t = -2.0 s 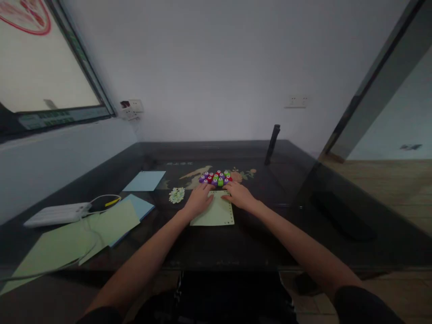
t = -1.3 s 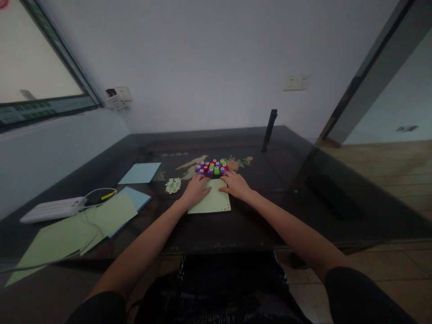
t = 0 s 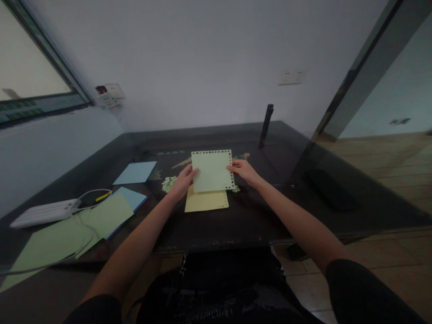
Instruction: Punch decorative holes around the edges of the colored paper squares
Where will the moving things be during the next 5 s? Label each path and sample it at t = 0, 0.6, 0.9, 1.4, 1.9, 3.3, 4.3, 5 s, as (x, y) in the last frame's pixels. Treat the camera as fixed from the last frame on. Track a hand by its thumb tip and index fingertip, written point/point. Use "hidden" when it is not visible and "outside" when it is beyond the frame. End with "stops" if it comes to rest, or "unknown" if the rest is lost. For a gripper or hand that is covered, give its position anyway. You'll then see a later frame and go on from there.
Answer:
light green paper square with punched edges: (213, 171) (213, 171) (208, 165) (190, 158) (191, 156) (193, 160) (197, 160) (212, 162)
green craft punch: (220, 160) (220, 160) (220, 160) (220, 160) hidden hidden (225, 154) (239, 176)
left hand: (198, 169)/(200, 166) (207, 184)/(208, 176) (204, 177)/(204, 177) (196, 169)/(196, 170) (197, 169)/(198, 172) (200, 172)/(201, 175) (204, 176)/(203, 171) (219, 182)/(218, 182)
right hand: (227, 168)/(226, 168) (227, 165)/(228, 167) (229, 162)/(230, 168) (228, 163)/(228, 166) (218, 160)/(219, 160) (219, 163)/(223, 165) (225, 155)/(224, 154) (240, 176)/(239, 172)

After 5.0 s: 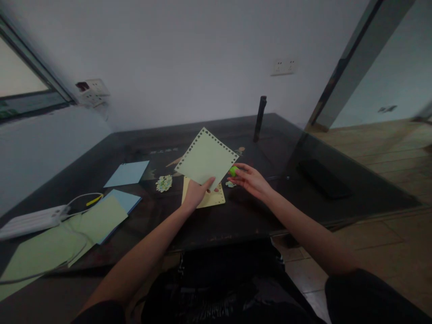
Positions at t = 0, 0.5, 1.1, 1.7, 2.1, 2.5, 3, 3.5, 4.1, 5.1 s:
light green paper square with punched edges: (206, 158) (208, 160) (213, 162) (215, 163) stops

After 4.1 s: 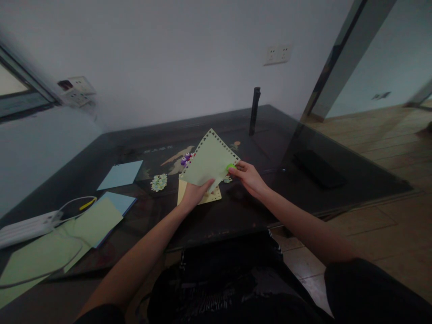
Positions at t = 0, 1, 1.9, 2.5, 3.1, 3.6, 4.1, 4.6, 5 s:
light green paper square with punched edges: (210, 160) (210, 161) (211, 161) (211, 162) (204, 159) stops
left hand: (211, 180)/(209, 172) (212, 180)/(207, 170) (214, 180)/(209, 169) (214, 181)/(211, 170) (209, 177)/(205, 168) stops
right hand: (228, 170)/(230, 167) (228, 170)/(229, 166) (228, 169)/(230, 168) (229, 169)/(229, 168) (229, 166)/(225, 170) (231, 160)/(227, 170) (231, 160)/(228, 174) (238, 157)/(230, 169) (233, 159)/(233, 170)

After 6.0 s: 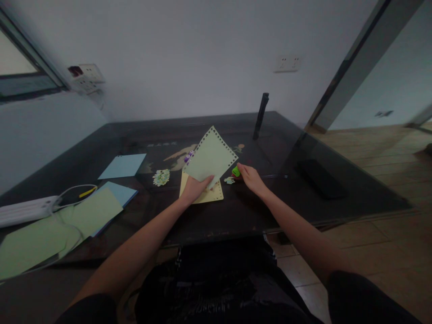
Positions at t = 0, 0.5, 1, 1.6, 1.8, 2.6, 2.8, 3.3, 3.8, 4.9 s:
light green paper square with punched edges: (211, 157) (203, 153) (190, 149) (197, 150) (201, 152) (212, 157) (216, 158) (220, 158) (260, 168) (262, 179)
green craft punch: (236, 171) (236, 169) (250, 158) (244, 151) (248, 151) (252, 152) stops
left hand: (211, 176)/(208, 167) (207, 172)/(206, 172) (201, 168)/(201, 172) (204, 171)/(203, 175) (205, 172)/(204, 177) (211, 175)/(208, 171) (208, 172)/(207, 165) (203, 165)/(196, 158) (242, 171)/(241, 167) (247, 180)/(248, 178)
right hand: (236, 163)/(234, 175) (237, 162)/(234, 171) (246, 162)/(245, 154) (242, 153)/(243, 150) (246, 153)/(247, 150) (234, 148)/(231, 151) (230, 155)/(232, 155) (236, 156)/(239, 155) (273, 166)/(273, 158) (276, 177)/(273, 172)

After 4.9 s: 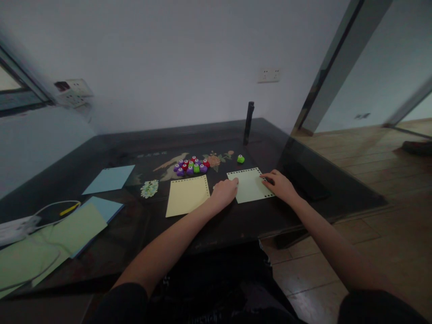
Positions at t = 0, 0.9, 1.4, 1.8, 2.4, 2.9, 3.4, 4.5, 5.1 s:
yellow paper square with punched edges: (188, 195) (188, 195) (188, 195) (188, 195) (182, 195) (181, 188) (183, 170) (195, 156) (214, 150)
left hand: (236, 187)/(237, 184) (186, 184)/(187, 178) (191, 190)/(189, 177) (191, 190)/(188, 178) (189, 187)/(187, 177) (181, 176)/(180, 170) (185, 178)/(187, 181) (187, 178)/(190, 183) (180, 174)/(181, 167)
right hand: (264, 181)/(260, 177) (216, 176)/(213, 175) (203, 185)/(201, 175) (203, 185)/(201, 177) (203, 184)/(205, 183) (206, 175)/(205, 173) (211, 169)/(211, 171) (217, 165)/(221, 168) (225, 167)/(227, 164)

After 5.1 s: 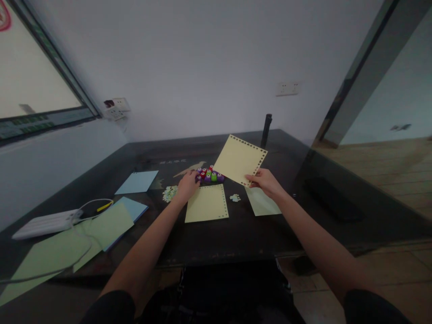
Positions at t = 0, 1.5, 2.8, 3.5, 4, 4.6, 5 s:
purple craft punch: (198, 178) (214, 180) (232, 184) stops
left hand: (199, 181)/(200, 175) (214, 178)/(216, 174) (236, 187)/(231, 181) (234, 187)/(234, 188) stops
right hand: (244, 177)/(245, 175) (243, 180)/(243, 176) (239, 177)/(240, 176) (238, 183)/(238, 184) stops

